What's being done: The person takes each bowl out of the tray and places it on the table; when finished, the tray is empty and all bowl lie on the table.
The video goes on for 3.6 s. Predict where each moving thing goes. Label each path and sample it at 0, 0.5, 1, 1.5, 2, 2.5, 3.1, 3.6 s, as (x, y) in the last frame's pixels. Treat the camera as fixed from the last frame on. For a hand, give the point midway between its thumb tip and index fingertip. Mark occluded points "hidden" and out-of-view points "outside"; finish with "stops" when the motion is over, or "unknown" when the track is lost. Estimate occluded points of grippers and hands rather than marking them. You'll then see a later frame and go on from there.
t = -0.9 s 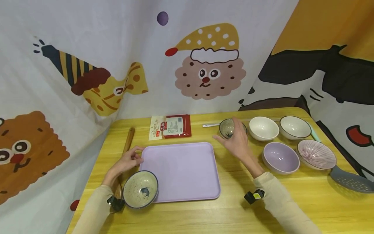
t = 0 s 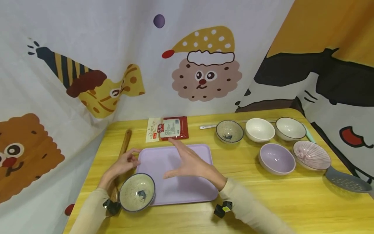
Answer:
beige bowl with blue fish pattern: (137, 192) (137, 192) (136, 193) (138, 191) (156, 175) (185, 164) (213, 161) (230, 161)
right hand: (167, 156) (146, 180) (138, 192) (138, 193) (158, 176) (185, 164) (215, 161) (232, 161)

